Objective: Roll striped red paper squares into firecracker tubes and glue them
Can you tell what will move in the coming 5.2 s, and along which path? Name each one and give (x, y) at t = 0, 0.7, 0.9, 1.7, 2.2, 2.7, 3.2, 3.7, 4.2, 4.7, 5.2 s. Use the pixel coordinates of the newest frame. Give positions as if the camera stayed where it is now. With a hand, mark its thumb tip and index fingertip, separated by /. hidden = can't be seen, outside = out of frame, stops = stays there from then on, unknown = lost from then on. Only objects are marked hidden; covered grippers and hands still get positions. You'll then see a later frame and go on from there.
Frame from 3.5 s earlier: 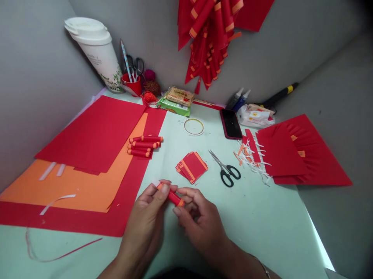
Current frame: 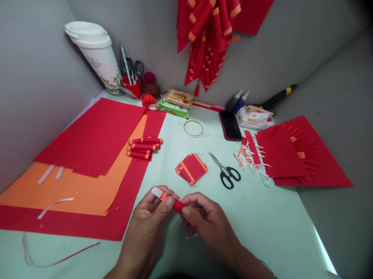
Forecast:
red paper tube with orange bands: (175, 204) (182, 201) (183, 198) (181, 204) (181, 194) (177, 192) (163, 186) (165, 186) (174, 190) (188, 198) (184, 198)
red glue pen with white cap: (168, 199) (174, 196) (175, 194) (174, 199) (183, 192) (197, 194) (202, 183) (184, 198) (193, 203) stops
left hand: (175, 194)/(172, 199) (172, 193)/(172, 192) (173, 193)/(171, 183) (174, 198)/(174, 200) (174, 186)/(168, 176) (172, 186)/(172, 182) (156, 186)/(161, 183) (158, 186)/(160, 184) (167, 189)/(167, 189) (189, 198)/(189, 197) (187, 199)/(183, 194)
right hand: (181, 209)/(179, 209) (187, 209)/(184, 203) (189, 207)/(187, 199) (189, 211)/(186, 209) (190, 207)/(190, 197) (191, 203)/(191, 193) (212, 191)/(210, 188) (192, 205)/(189, 206) (187, 202)/(188, 187) (188, 198)/(188, 190) (215, 190)/(210, 181)

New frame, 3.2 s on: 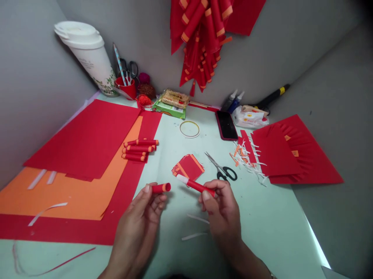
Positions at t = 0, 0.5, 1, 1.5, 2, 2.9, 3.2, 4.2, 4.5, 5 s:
red paper tube with orange bands: (159, 188) (161, 188) (170, 192) (183, 200) (180, 200) (175, 205) (175, 204) (172, 195) stops
red glue pen with white cap: (196, 185) (179, 200) (187, 203) stops
black-handled scissors: (221, 169) (221, 169) (221, 169) (221, 169) (221, 169) (226, 169) (218, 172) (203, 200) stops
left hand: (151, 189)/(157, 185) (153, 189)/(156, 187) (163, 191)/(163, 192) (184, 200)/(185, 199) (182, 201)/(179, 196) (182, 207)/(176, 207) (181, 204)/(174, 207) (173, 192)/(170, 189) stops
right hand: (207, 192)/(206, 189) (188, 206)/(185, 208) (183, 204)/(184, 189) (184, 200)/(184, 192) (211, 190)/(205, 182) (232, 179)/(228, 166) (223, 184)/(220, 169) (211, 213)/(199, 195) stops

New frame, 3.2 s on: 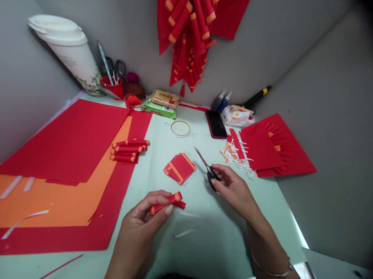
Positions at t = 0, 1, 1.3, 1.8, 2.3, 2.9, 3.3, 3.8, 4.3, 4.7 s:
red paper tube with orange bands: (167, 203) (164, 194) (164, 194) (165, 194) (166, 194) (168, 196) (170, 196) (170, 197) (169, 197) (167, 195)
black-handled scissors: (209, 169) (195, 197) (195, 197) (196, 198) (197, 197) (196, 198) (195, 198) (196, 198) (196, 198) (199, 192)
left hand: (173, 202)/(166, 205) (164, 191)/(161, 189) (165, 191)/(162, 189) (165, 193)/(162, 190) (166, 191)/(163, 189) (168, 191)/(166, 191) stops
right hand: (214, 180)/(211, 167) (203, 209)/(191, 193) (203, 207)/(191, 193) (205, 207)/(193, 195) (206, 208)/(193, 194) (204, 210)/(192, 195) (204, 210)/(192, 195) (205, 210)/(192, 196) (205, 208)/(193, 194) (206, 205)/(194, 182)

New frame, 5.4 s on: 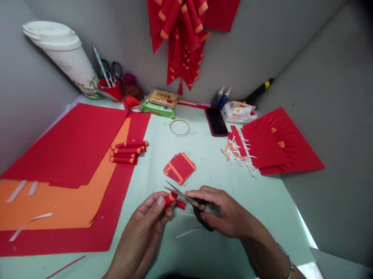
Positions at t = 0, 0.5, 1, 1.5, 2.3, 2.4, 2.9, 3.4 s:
red paper tube with orange bands: (168, 200) (169, 200) (168, 201) (164, 198) (159, 204) (159, 204) (159, 203) (144, 198)
black-handled scissors: (193, 204) (193, 203) (192, 203) (199, 200) (197, 215) (197, 215) (195, 214) (210, 185)
left hand: (168, 195)/(169, 195) (167, 195)/(168, 196) (166, 195)/(168, 196) (163, 196)/(162, 194) (167, 207)/(154, 214) (166, 207)/(153, 216) (165, 207)/(153, 218) (147, 200)/(141, 204)
right hand: (200, 217)/(185, 195) (202, 215)/(185, 196) (201, 214)/(184, 195) (206, 213)/(189, 195) (209, 234)/(188, 210) (208, 234)/(188, 210) (207, 229)/(188, 207) (215, 198)/(209, 181)

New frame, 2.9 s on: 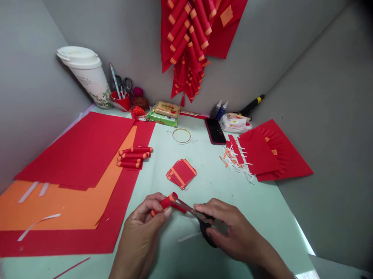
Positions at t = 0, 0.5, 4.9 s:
red paper tube with orange bands: (165, 203) (151, 198) hidden
black-handled scissors: (198, 215) (211, 189) (217, 174)
left hand: (171, 207)/(159, 217) (154, 199)/(149, 203) (185, 72)/(187, 82)
right hand: (209, 231)/(191, 208) (215, 201)/(210, 185) outside

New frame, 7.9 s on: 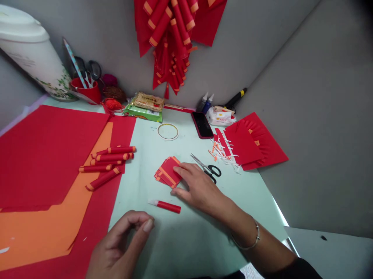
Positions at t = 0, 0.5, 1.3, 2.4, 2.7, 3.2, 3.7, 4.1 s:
red glue pen with white cap: (165, 205) (165, 205) (165, 205) (177, 192) (180, 185) (166, 210) (163, 208) (167, 203)
red paper square with orange stripes: (172, 169) (173, 172) (186, 159) (162, 228) (162, 212) (161, 212) (162, 210) (162, 213)
right hand: (173, 190)/(173, 170) (173, 189)/(174, 171) (201, 169)/(194, 165) (179, 194)/(181, 194) (183, 191)/(182, 186) (170, 213)/(165, 209) (170, 210)/(163, 204) (176, 206)/(168, 199)

